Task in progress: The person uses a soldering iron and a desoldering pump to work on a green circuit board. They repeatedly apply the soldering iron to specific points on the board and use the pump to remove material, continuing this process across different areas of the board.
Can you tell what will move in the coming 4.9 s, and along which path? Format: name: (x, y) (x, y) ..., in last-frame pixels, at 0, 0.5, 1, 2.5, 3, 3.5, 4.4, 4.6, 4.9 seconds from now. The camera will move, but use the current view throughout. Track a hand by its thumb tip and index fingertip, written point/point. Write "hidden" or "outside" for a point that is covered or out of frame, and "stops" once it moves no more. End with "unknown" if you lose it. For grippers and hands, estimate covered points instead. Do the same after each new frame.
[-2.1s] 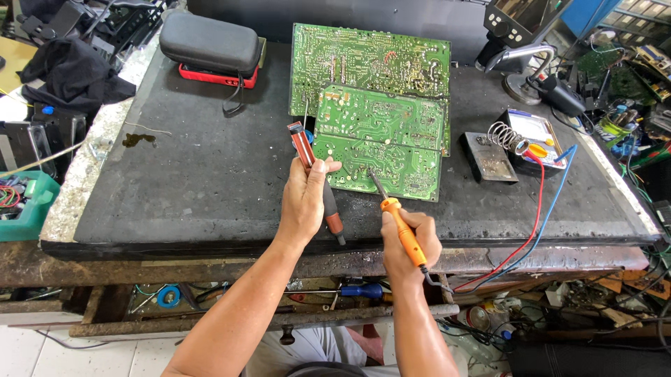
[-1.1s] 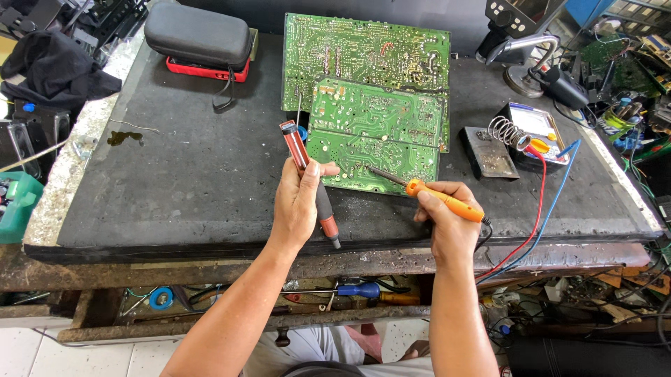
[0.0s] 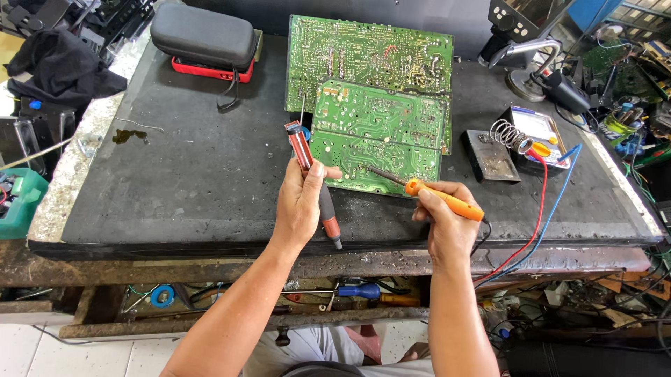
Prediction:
orange soldering iron: (429, 194) (427, 177) (427, 142) (427, 143) (428, 144) (428, 146) stops
right hand: (421, 189)/(430, 185) (423, 178)/(428, 168) (424, 145)/(422, 133) (425, 141)/(423, 134) (426, 142)/(422, 135) (426, 144)/(424, 137) stops

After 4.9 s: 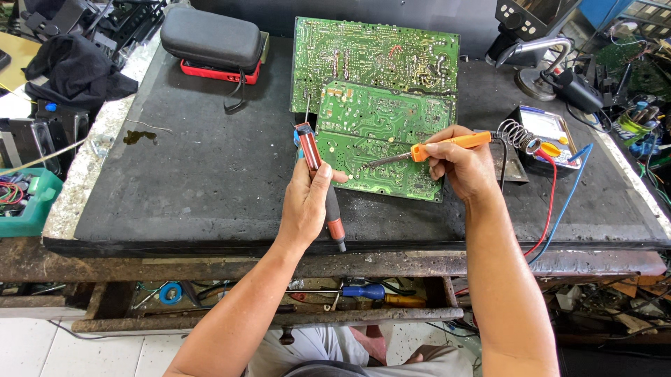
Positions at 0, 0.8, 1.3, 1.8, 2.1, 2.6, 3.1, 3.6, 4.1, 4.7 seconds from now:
orange soldering iron: (433, 150) (431, 150) (429, 146) (428, 146) (428, 145) (428, 145) (428, 146) (429, 146) (430, 149) (450, 143)
red and black desoldering pump: (321, 187) (321, 187) (322, 187) (322, 187) (322, 187) (321, 187) (324, 193) (326, 169) (342, 133) (357, 135)
left hand: (325, 168)/(333, 175) (325, 167)/(333, 177) (327, 168)/(334, 175) (328, 168)/(332, 176) (327, 167)/(331, 175) (327, 168)/(334, 174) (291, 154)/(344, 193) (324, 155)/(345, 164) (360, 133)/(357, 123) (378, 144)/(383, 138)
right hand: (428, 147)/(429, 141) (427, 147)/(427, 141) (426, 144)/(424, 137) (425, 144)/(424, 137) (426, 143)/(424, 136) (425, 145)/(423, 136) (424, 145)/(424, 137) (425, 145)/(425, 139) (425, 148)/(425, 141) (451, 139)/(451, 135)

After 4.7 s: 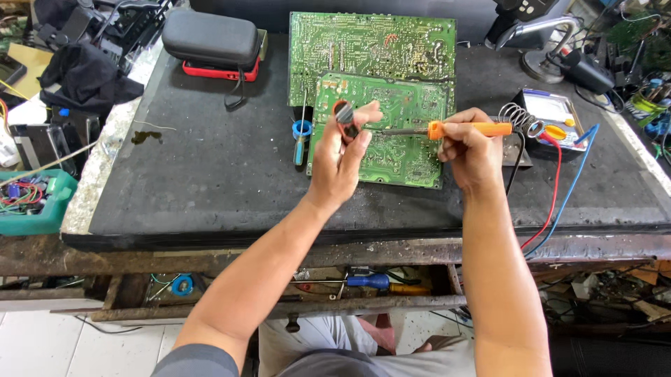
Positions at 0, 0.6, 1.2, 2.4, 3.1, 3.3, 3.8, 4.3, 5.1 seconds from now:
orange soldering iron: (447, 130) (427, 161) (423, 165) (385, 204) (425, 174) (427, 171) stops
red and black desoldering pump: (347, 124) (325, 188) (308, 127) (324, 113) (324, 114) stops
left hand: (368, 131)/(374, 126) (321, 167)/(338, 179) (326, 126)/(323, 114) (340, 112)/(339, 102) (340, 113)/(339, 106) (342, 115)/(341, 108) (343, 117)/(342, 110) stops
right hand: (448, 126)/(448, 122) (423, 159)/(428, 151) (414, 165)/(422, 155) (373, 199)/(376, 192) (417, 170)/(424, 165) (422, 166)/(427, 161) stops

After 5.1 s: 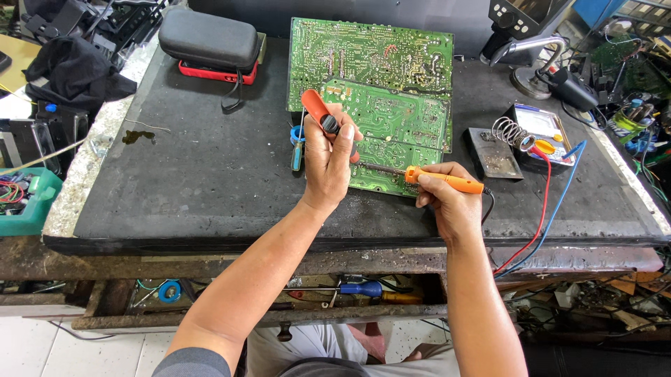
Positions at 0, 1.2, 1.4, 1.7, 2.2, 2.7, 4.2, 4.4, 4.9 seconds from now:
orange soldering iron: (426, 178) (424, 178) (437, 179) (442, 184) (426, 176) (425, 177) (431, 187) (424, 185) (424, 185)
red and black desoldering pump: (330, 127) (344, 131) (376, 142) (343, 165) (326, 198) (326, 125) (330, 198) (328, 199) (322, 131)
left hand: (347, 130)/(344, 116) (361, 138)/(363, 129) (384, 147)/(390, 132) (365, 175)/(370, 182) (324, 183)/(337, 186) (346, 129)/(344, 117) (291, 175)/(343, 212) (323, 177)/(343, 201) (340, 133)/(340, 128)
right hand: (422, 176)/(425, 169) (421, 178)/(425, 169) (435, 174)/(437, 168) (438, 181)/(444, 175) (423, 174)/(427, 167) (420, 174)/(426, 168) (426, 185)/(433, 178) (419, 182)/(426, 176) (420, 182)/(426, 178)

